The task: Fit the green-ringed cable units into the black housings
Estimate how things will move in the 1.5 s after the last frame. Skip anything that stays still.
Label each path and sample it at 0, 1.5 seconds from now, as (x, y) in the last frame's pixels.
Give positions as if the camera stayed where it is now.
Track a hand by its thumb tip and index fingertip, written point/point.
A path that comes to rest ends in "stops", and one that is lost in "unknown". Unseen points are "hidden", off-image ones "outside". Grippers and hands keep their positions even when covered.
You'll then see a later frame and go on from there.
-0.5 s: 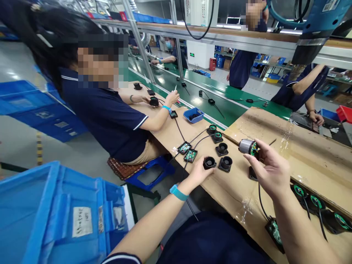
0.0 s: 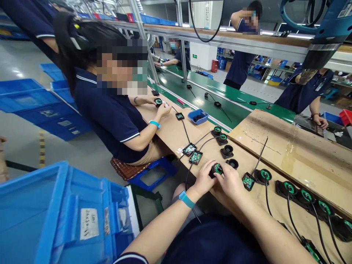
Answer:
green-ringed cable unit: (218, 169) (242, 190)
black housing: (214, 172) (238, 192)
left hand: (217, 174)/(218, 162) (218, 183)/(220, 175)
right hand: (218, 173)/(217, 164) (238, 199)/(237, 191)

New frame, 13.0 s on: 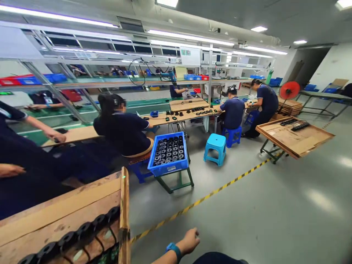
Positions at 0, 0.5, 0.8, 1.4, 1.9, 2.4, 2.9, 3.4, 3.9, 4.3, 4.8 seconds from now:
left hand: (203, 242)/(201, 238) (203, 164)/(201, 166) (187, 148)/(187, 151) (171, 153)/(170, 154) (175, 151)/(175, 150) (176, 150)/(175, 150) (179, 157)/(182, 157) (182, 153)/(182, 154) (179, 153)/(180, 153) (178, 155)/(175, 155) (177, 155)/(177, 156)

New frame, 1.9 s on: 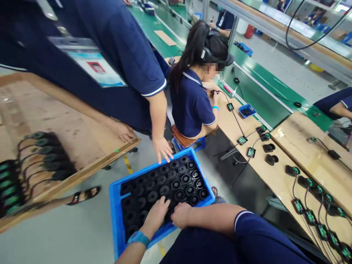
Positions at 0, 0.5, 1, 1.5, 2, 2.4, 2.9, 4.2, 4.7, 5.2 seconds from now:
left hand: (163, 208)/(169, 204) (164, 212)/(164, 209) (140, 236)/(141, 242) (161, 227)/(158, 227) (155, 224)/(155, 227) (150, 226)/(150, 216) (153, 218)/(155, 216) unknown
right hand: (173, 225)/(175, 219) (170, 219)/(173, 218) (171, 221)/(172, 219) (162, 205)/(170, 202) (162, 196)/(162, 196) (162, 196)/(161, 196) (148, 204)/(151, 198) (144, 209)/(146, 208) unknown

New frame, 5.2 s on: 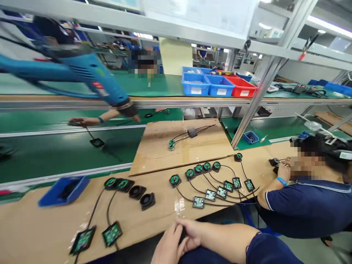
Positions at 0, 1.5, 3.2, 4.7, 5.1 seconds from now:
black housing: hidden hidden hidden outside (109, 252)
black housing: hidden hidden hidden outside (134, 237)
right hand: (174, 221)/(166, 242) (253, 129)/(253, 131) (173, 256)/(175, 245) outside/(157, 260) (133, 243)/(140, 233)

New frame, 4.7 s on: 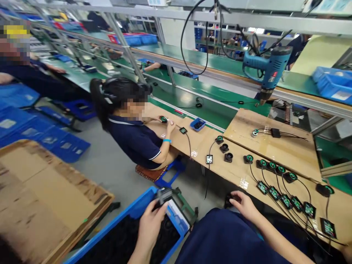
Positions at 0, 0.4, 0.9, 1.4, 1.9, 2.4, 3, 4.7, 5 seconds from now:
black housing: (164, 197) (226, 168) (234, 156) (230, 150) (221, 150) (213, 148) (198, 148) (234, 164) (234, 164)
black housing: (229, 199) (235, 172) (242, 163) (237, 160) (227, 155) (216, 152) (204, 151) (241, 167) (241, 167)
left hand: (176, 199)/(173, 196) (225, 172)/(223, 172) (232, 157)/(234, 160) (227, 151)/(232, 155) (218, 149)/(222, 153) (211, 147)/(212, 150) (195, 148)/(199, 150) (229, 161)/(225, 160) (245, 159)/(252, 154)
right hand: (232, 200)/(231, 195) (235, 174)/(236, 173) (241, 167)/(244, 166) (234, 163)/(240, 163) (230, 153)/(235, 156) (215, 150)/(218, 150) (198, 120)/(201, 121) (272, 198)/(280, 187) (284, 198)/(292, 193)

